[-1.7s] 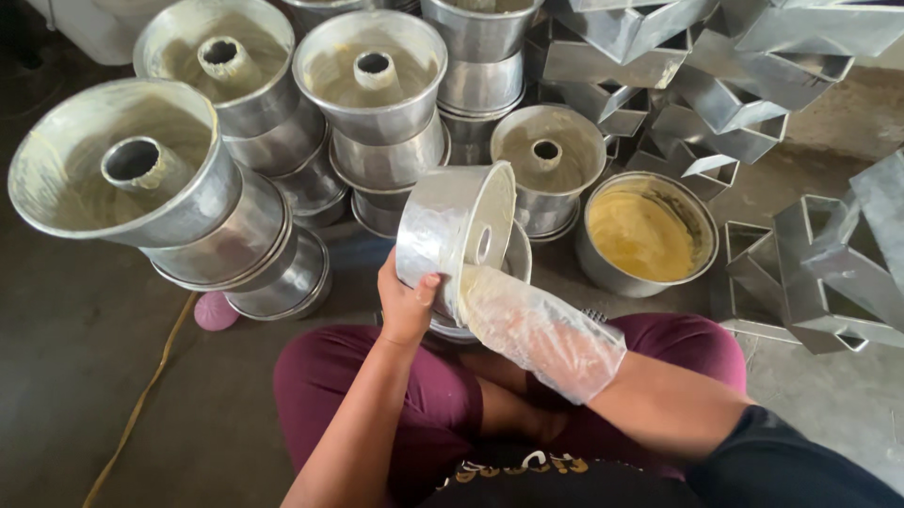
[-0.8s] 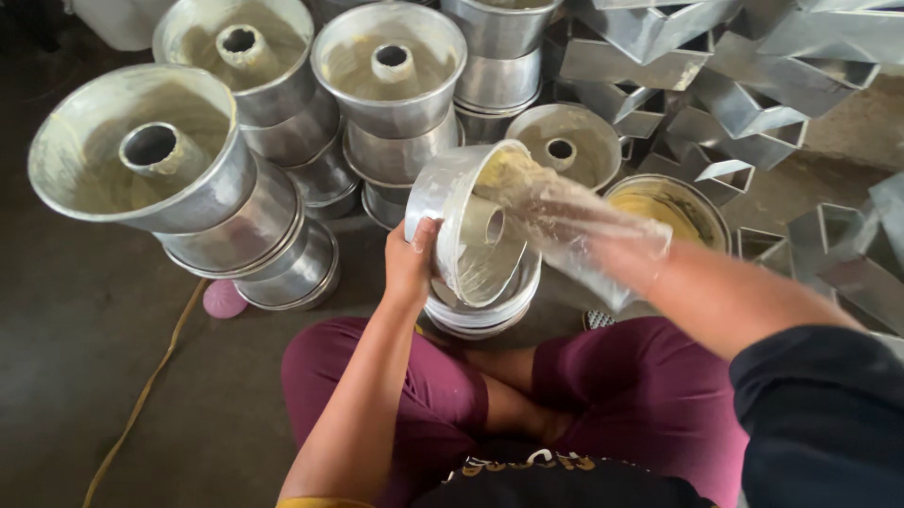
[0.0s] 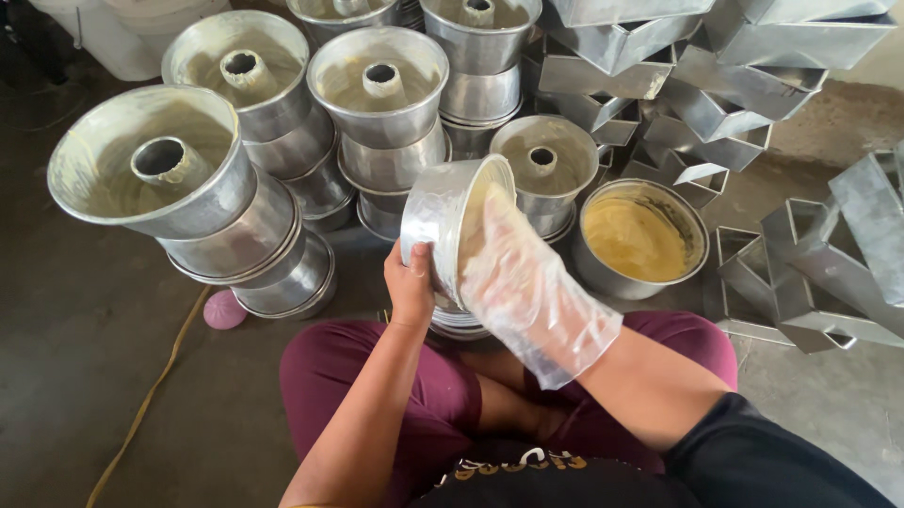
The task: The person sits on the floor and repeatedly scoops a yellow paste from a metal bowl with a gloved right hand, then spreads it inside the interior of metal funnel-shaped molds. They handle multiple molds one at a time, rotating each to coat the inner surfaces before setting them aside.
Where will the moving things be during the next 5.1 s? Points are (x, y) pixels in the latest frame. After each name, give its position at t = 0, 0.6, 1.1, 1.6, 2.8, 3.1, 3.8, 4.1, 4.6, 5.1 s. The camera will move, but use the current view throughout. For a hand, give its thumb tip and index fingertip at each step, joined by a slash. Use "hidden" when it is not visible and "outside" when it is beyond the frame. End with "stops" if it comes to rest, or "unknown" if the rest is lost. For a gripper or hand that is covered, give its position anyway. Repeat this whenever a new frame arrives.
aluminum tube cake mold: (455, 230) (468, 230) (463, 233) (454, 227) (482, 251) (471, 256) (475, 263) (480, 267) (477, 271) (484, 281)
yellow greasy rag: (490, 205) hidden hidden hidden hidden hidden hidden (486, 306) (478, 230) (463, 240)
left hand: (418, 239)/(429, 235) (425, 209)/(440, 215) (407, 221)/(427, 224) (401, 232)/(427, 235) (409, 231)/(439, 224) (398, 248)/(421, 231) (400, 247)/(430, 233) (399, 254)/(432, 240) (402, 257)/(436, 243) (411, 268)/(437, 253)

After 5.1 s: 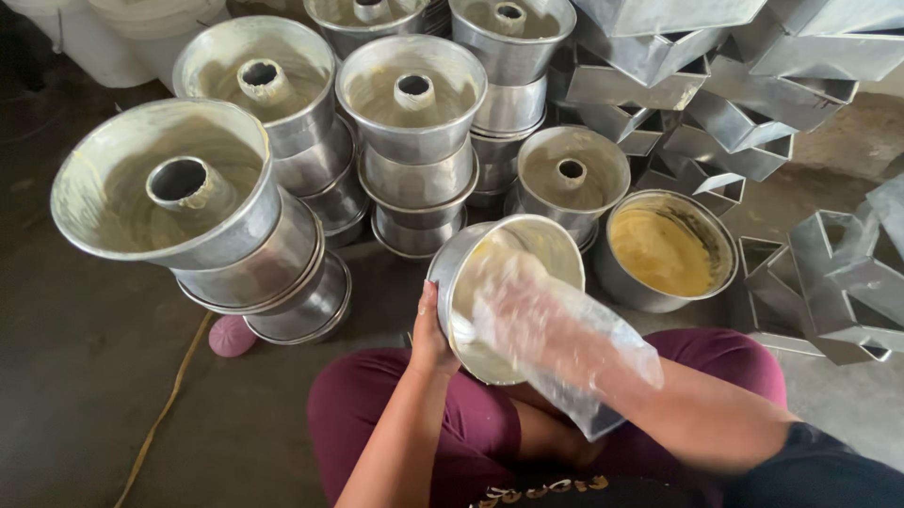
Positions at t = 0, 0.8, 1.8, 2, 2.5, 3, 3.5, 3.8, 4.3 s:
aluminum tube cake mold: (504, 296) (504, 298) (486, 271) (484, 280) (500, 288) (490, 274) (501, 285) (510, 287) (494, 265)
yellow greasy rag: (494, 258) (512, 248) (437, 284) (446, 314) (517, 239) (448, 315) (503, 234) (469, 289) (529, 288)
left hand: (428, 285)/(454, 267) (408, 285)/(447, 270) (397, 281)/(438, 259) (394, 277)/(437, 259) (410, 268)/(452, 256) (400, 273)/(443, 256) (417, 269)/(456, 256) (422, 272)/(458, 259) (397, 280)/(448, 254)
right hand: (491, 319)/(468, 282) (539, 296)/(511, 248) (461, 347)/(449, 321) (489, 346)/(475, 323) (538, 267)/(537, 244) (481, 346)/(469, 330) (534, 252)/(525, 233) (484, 316)/(466, 300) (554, 305)/(533, 282)

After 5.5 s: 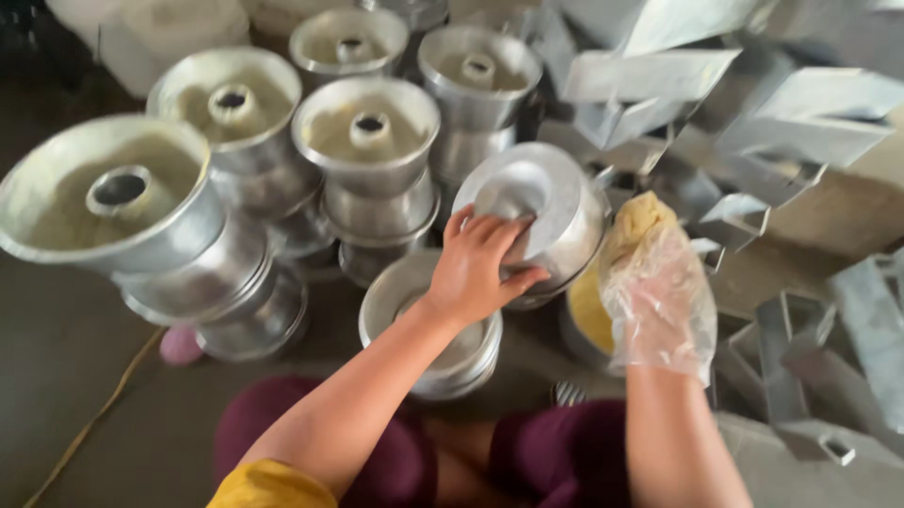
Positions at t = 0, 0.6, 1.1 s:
yellow greasy rag: (640, 226) (617, 238) (620, 240)
left hand: (543, 275)/(529, 218) (546, 255)/(535, 212) (562, 255)/(549, 203)
right hand: (627, 207)/(629, 182) (604, 236)/(608, 225) (605, 242)/(602, 230)

